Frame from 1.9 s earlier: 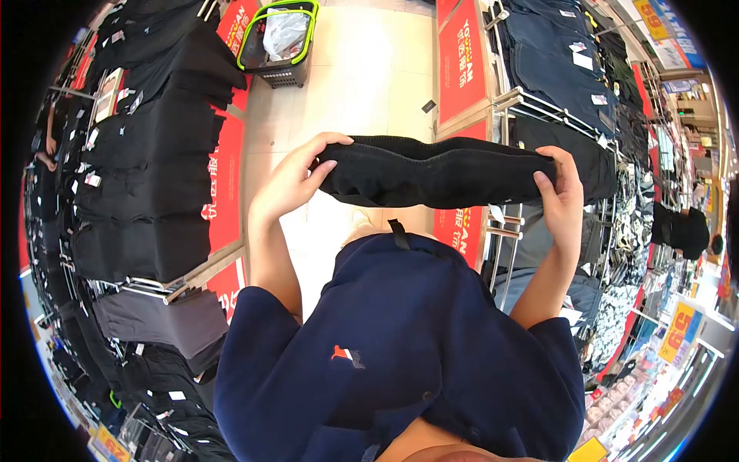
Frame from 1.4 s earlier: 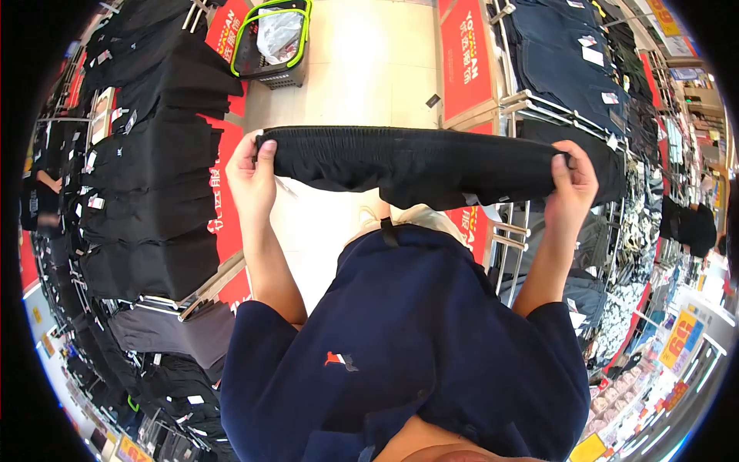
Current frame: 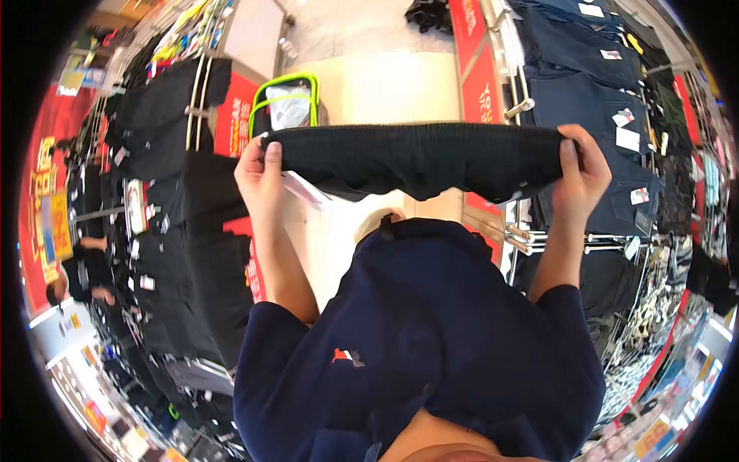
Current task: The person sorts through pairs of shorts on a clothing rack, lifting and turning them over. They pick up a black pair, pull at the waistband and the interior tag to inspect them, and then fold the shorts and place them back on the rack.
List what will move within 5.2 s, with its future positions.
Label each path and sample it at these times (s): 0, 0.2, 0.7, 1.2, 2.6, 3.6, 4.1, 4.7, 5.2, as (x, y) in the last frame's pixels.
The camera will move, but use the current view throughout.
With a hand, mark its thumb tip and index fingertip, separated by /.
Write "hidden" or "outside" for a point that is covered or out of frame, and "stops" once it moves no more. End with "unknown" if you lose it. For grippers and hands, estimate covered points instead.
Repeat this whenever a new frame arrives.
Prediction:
black shorts with elastic waistband: (416, 159) (402, 94) outside outside outside outside outside outside outside
left hand: (274, 143)/(277, 137) (302, 84)/(306, 74) (329, 33)/(336, 14) outside outside outside outside outside outside
right hand: (565, 140)/(562, 127) (536, 67)/(534, 51) (317, 29)/(307, 9) (427, 34)/(434, 28) outside outside outside outside outside

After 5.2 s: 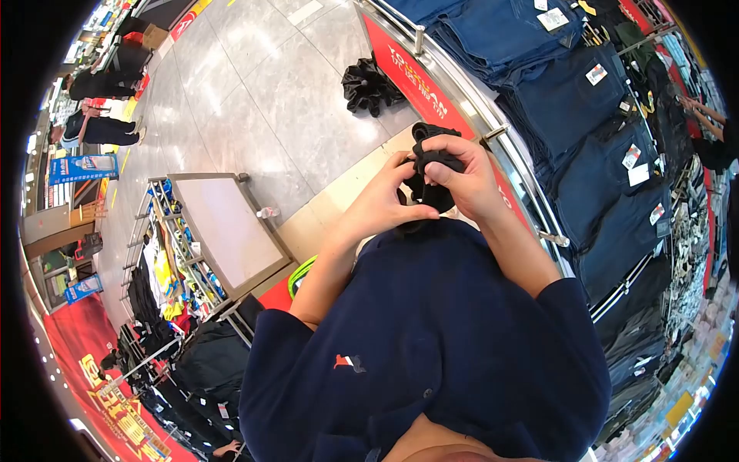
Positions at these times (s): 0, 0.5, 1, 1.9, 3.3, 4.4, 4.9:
black shorts with elastic waistband: (431, 173) (426, 171) (392, 138) (425, 174) (464, 186) (431, 155) (296, 128)
left hand: (436, 210)/(431, 174) (403, 174)/(407, 160) (391, 144)/(389, 131) (324, 147)/(310, 132) (397, 151)/(463, 147) (406, 184)/(384, 135) (276, 111)/(284, 105)
right hand: (427, 168)/(418, 150) (477, 146)/(478, 138) (395, 213)/(400, 164) (491, 156)/(486, 136) (492, 171)/(499, 143) (476, 95)/(448, 98) (304, 94)/(302, 74)

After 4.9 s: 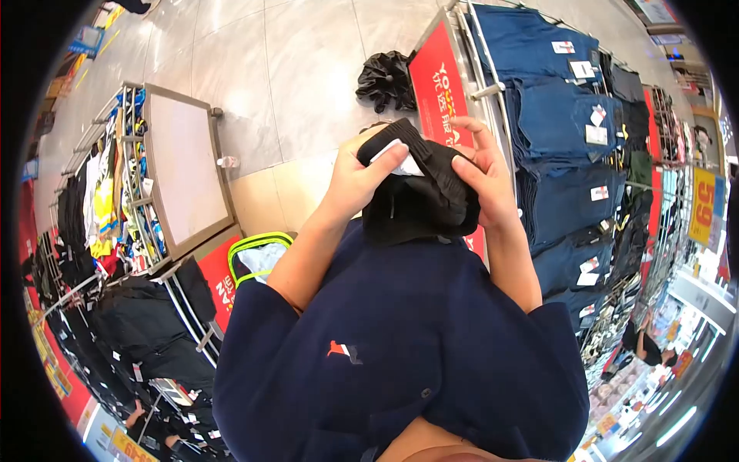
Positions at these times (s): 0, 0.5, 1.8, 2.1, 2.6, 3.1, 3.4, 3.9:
black shorts with elastic waistband: (418, 188) (355, 139) outside outside outside outside outside outside
left hand: (404, 150)/(410, 143) (355, 78)/(367, 98) outside outside outside outside outside outside
right hand: (454, 162)/(451, 124) (377, 125)/(384, 110) outside outside outside outside outside outside

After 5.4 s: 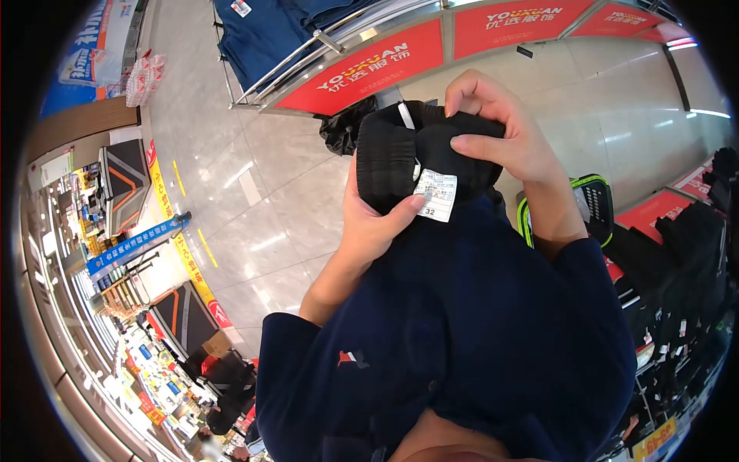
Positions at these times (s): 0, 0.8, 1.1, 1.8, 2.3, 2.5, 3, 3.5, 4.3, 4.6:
black shorts with elastic waistband: (425, 159) (440, 119) (454, 85) (464, 65) (499, 70) (529, 75) (589, 106) (607, 111) (632, 79) (628, 66)
left hand: (421, 197)/(390, 144) (428, 112)/(411, 72) (416, 55)/(413, 22) (417, 4)/outside (493, 15)/outside (555, 40)/(552, 15) (646, 107)/(639, 76) (662, 109)/(656, 81) (673, 50)/(668, 39) (648, 14)/(645, 22)
right hand: (457, 148)/(452, 114) (466, 57)/(464, 32) (461, 3)/outside outside outside (603, 29)/(604, 12) (679, 100)/(677, 83) (688, 108)/(687, 92) unknown

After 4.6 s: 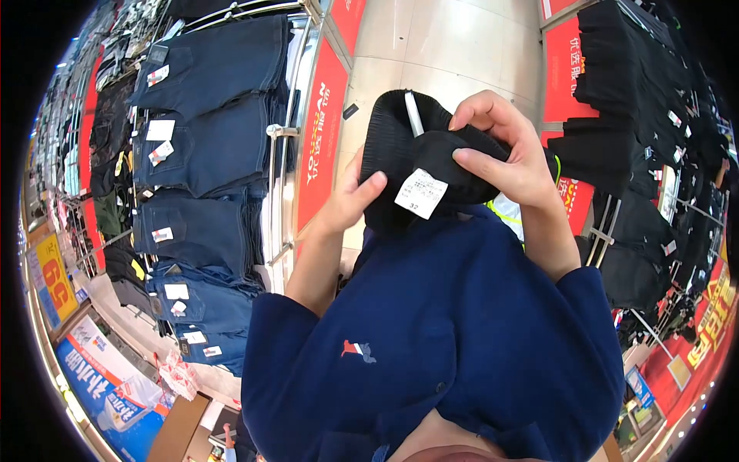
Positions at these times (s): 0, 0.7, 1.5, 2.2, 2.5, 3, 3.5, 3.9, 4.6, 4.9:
black shorts with elastic waistband: (430, 159) (409, 125) (491, 46) (512, 61) (507, 39) (479, 47) (473, 70) (469, 73) outside outside
left hand: (384, 174)/(388, 136) (344, 67)/(352, 44) (425, 47)/(438, 31) (474, 43)/(469, 31) (517, 42)/(516, 49) (440, 48)/(434, 42) (435, 54)/(429, 48) (433, 55)/(426, 50) outside outside
right hand: (460, 156)/(454, 123) (501, 106)/(488, 75) (588, 61)/(576, 51) (592, 51)/(580, 42) (561, 8)/(555, 4) (483, 67)/(485, 60) (468, 79)/(470, 75) (485, 75)/(494, 77) (516, 23)/(502, 10) outside

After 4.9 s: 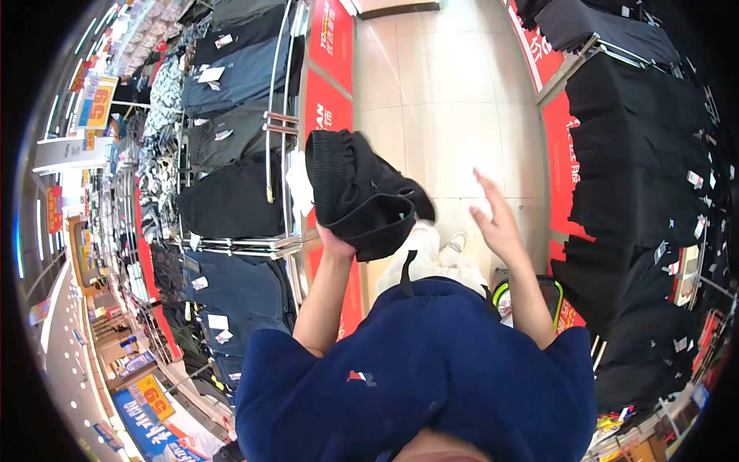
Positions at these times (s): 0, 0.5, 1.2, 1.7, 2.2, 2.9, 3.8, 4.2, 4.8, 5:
black shorts with elastic waistband: (364, 194) hidden hidden (329, 215) (398, 236) (424, 239) (428, 296) (444, 288) (474, 303) (477, 304)
right hand: (470, 209)/(478, 174) (428, 198)/(426, 172) (438, 193)/(452, 155) (446, 228)/(438, 203) (388, 273)/(412, 184) (441, 257)/(446, 173) (463, 307)/(462, 215) (482, 308)/(481, 221) (505, 324)/(505, 233) (511, 325)/(514, 235)

